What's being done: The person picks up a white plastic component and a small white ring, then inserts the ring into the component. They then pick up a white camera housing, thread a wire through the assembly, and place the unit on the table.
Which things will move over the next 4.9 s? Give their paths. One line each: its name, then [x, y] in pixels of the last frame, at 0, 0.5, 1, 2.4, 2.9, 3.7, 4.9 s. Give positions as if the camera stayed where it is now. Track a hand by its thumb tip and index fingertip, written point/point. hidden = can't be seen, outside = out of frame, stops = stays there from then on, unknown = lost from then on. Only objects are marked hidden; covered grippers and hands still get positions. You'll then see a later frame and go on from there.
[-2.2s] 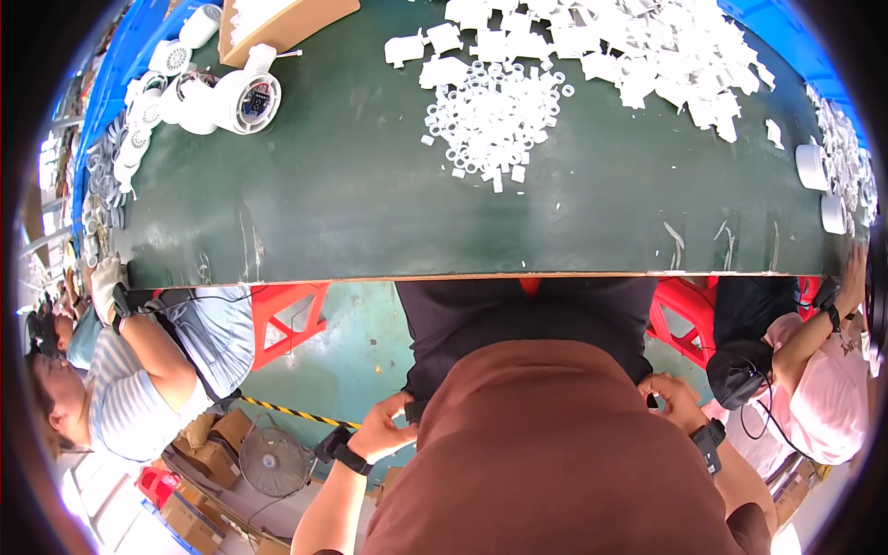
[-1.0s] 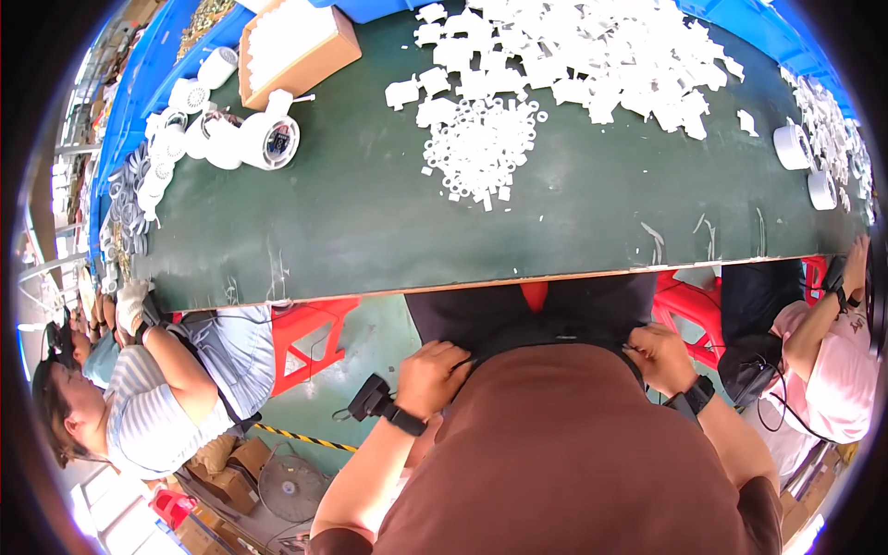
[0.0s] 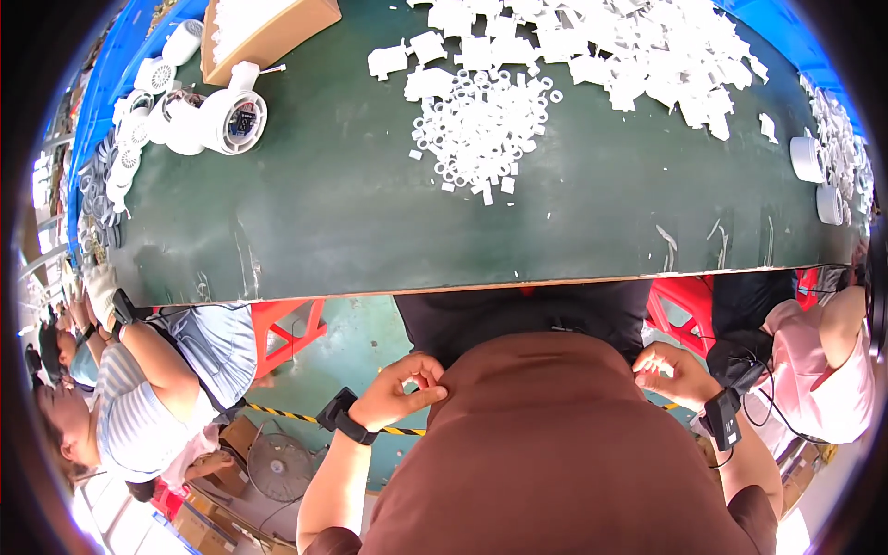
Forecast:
left hand: [440, 391]/[440, 381] [434, 370]/[430, 367] [408, 345]/[407, 351] [420, 404]/[424, 402] [431, 345]/[433, 345] [488, 347]/[500, 324] [425, 302]/[453, 266]
right hand: [635, 382]/[634, 374] [636, 390]/[635, 385] [647, 330]/[652, 331] [644, 376]/[637, 375] [636, 363]/[634, 357] [667, 345]/[652, 323] [759, 75]/[774, 63]

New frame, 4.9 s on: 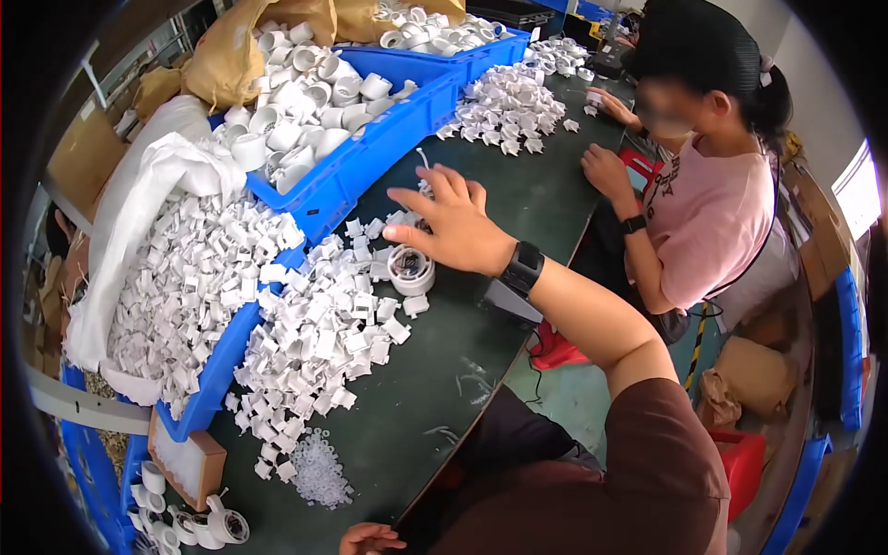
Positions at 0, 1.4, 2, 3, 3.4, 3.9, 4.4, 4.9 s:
white camera housing with wire: [411, 271] [420, 277] [386, 491] [383, 504] [386, 497] [394, 504] [385, 519] [366, 522]
small white plastic bracket cover: hidden [413, 328] [413, 328] [413, 328] [413, 328] [420, 316] [388, 498] [364, 515]
left hand: [373, 552]/[375, 527] [386, 509]/[381, 502] [403, 495]/[351, 481] [374, 496]/[370, 487] [380, 491]/[374, 481] [388, 493]/[382, 485] [374, 509]/[367, 501] [368, 521]/[342, 499]
right hand: [390, 239]/[396, 194] [431, 306]/[417, 242] [422, 500]/[378, 477] [389, 484]/[382, 483] [386, 478]/[384, 475] [434, 314]/[415, 301] [412, 494]/[371, 484] [392, 515]/[354, 502]

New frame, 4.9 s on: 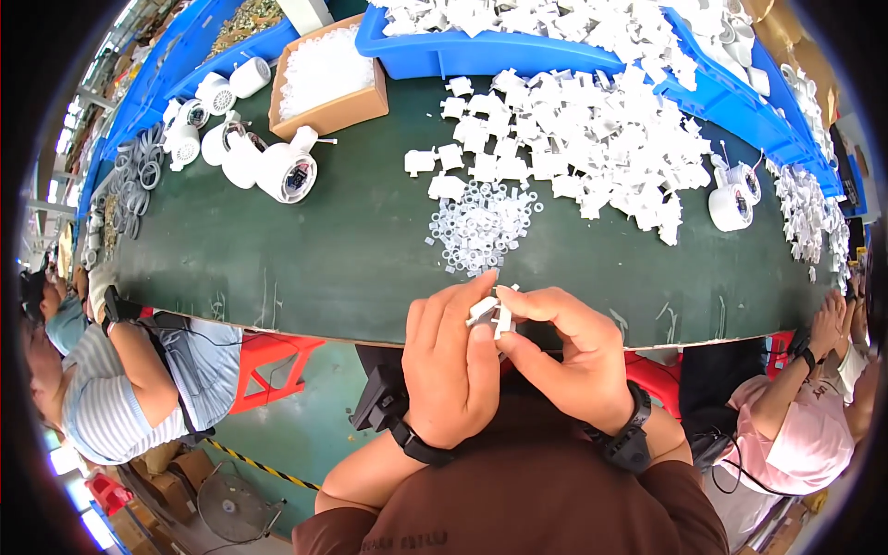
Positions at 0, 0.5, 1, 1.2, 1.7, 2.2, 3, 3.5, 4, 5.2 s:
white camera housing with wire: [486, 326] [490, 332] [429, 351] [413, 356] [427, 343] [439, 346] [468, 350] [464, 353] [186, 238] [186, 238]
white camera housing with wire: [730, 207] [730, 207] [730, 207] [730, 207] [730, 207] [730, 207] [730, 207] [730, 207] [730, 207] [474, 345]
small white plastic bracket cover: [504, 319] [494, 317] [415, 324] [401, 330] [450, 321] [460, 325] [484, 334] [485, 328] hidden hidden
small translucent white ring: hidden hidden hidden hidden hidden [538, 267] [491, 324] [494, 325] hidden hidden
left hand: [481, 326]/[488, 278] [504, 341]/[496, 293] [429, 332]/[431, 310] [413, 334]/[410, 306] [455, 331]/[441, 305] [461, 335]/[455, 309] [486, 346]/[482, 324] [485, 338]/[481, 329] [323, 267]/[252, 228] [483, 346]/[471, 301]
right hand: [507, 345]/[502, 296] [496, 346]/[506, 305] [543, 292]/[536, 270] [530, 284]/[526, 278] [495, 291]/[494, 279] [547, 273]/[547, 268] [505, 335]/[495, 321] [508, 325]/[493, 315] [696, 218]/[728, 199] [502, 356]/[484, 303]

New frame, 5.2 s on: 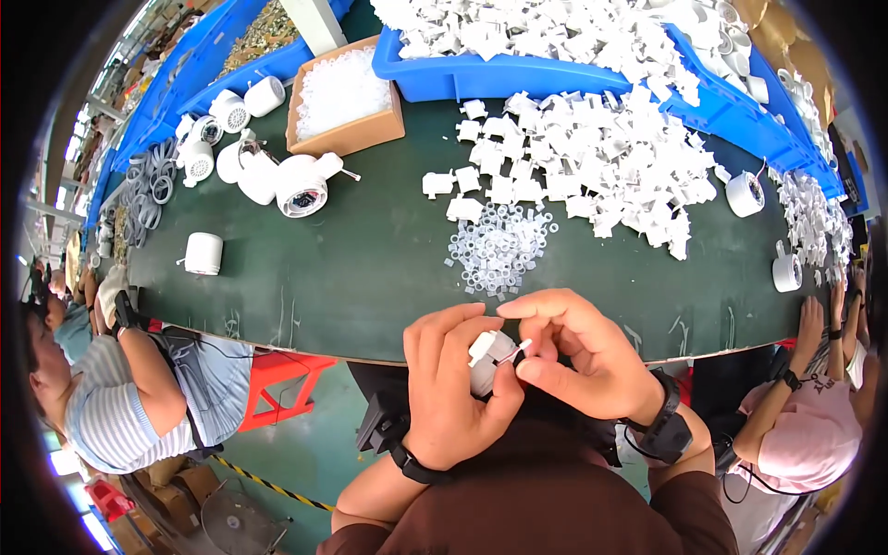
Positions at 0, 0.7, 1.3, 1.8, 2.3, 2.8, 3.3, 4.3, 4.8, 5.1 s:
white camera housing with wire: [490, 364] [483, 358] [472, 360] [474, 362] [504, 393] [475, 347] [482, 348] [469, 352] stops
small white plastic bracket cover: hidden hidden [653, 234] [606, 258] [531, 331] [503, 349] [487, 351] [472, 352] stops
left hand: [502, 364]/[490, 320] [485, 353]/[492, 329] [487, 346]/[490, 334] [490, 345]/[493, 335] [522, 377]/[522, 365] [479, 344]/[488, 313] [482, 371]/[485, 322] [474, 366]/[476, 325] [468, 363]/[471, 326] [466, 365]/[472, 328]
right hand: [521, 374]/[505, 322] [508, 347]/[504, 341] [644, 246]/[649, 227] [604, 268]/[610, 253] [534, 350]/[521, 304] [512, 369]/[499, 318] [489, 371]/[492, 328] [476, 374]/[484, 335] [476, 375]/[485, 343] [476, 378]/[487, 349]

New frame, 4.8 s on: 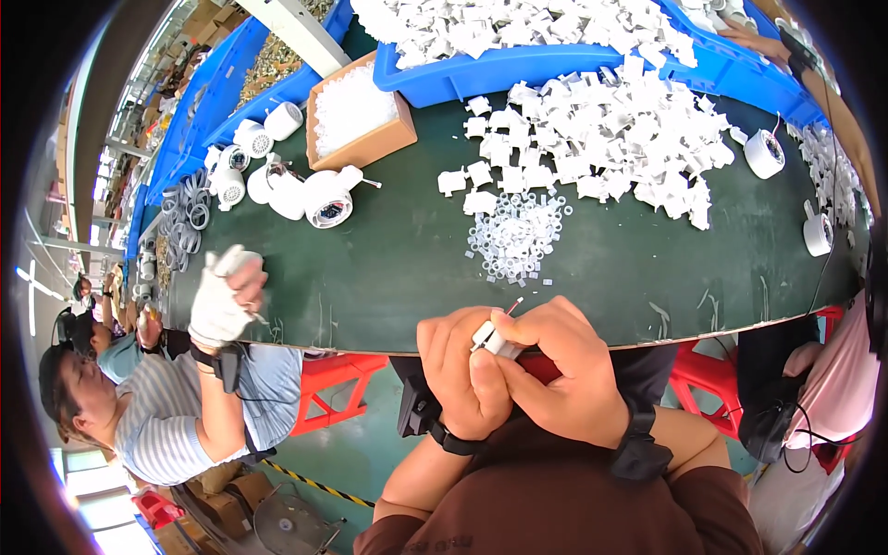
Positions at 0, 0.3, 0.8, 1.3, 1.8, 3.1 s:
white camera housing with wire: [497, 343] [497, 343] [471, 347] [485, 344] [504, 342] [500, 348]
small white plastic bracket cover: [494, 341] [496, 342] [478, 339] [494, 329] [513, 326] [514, 325]
small translucent white ring: hidden hidden hidden hidden [551, 310] [518, 320]
left hand: [490, 348]/[494, 313] [488, 351]/[495, 316] [491, 344]/[474, 310] [496, 344]/[497, 313] [512, 337]/[505, 315] [514, 335]/[506, 324]
right hand: [501, 360]/[504, 328] [501, 363]/[506, 333] [509, 338]/[498, 307] [576, 287]/[573, 280] [559, 313]/[546, 303] [532, 321]/[514, 310]

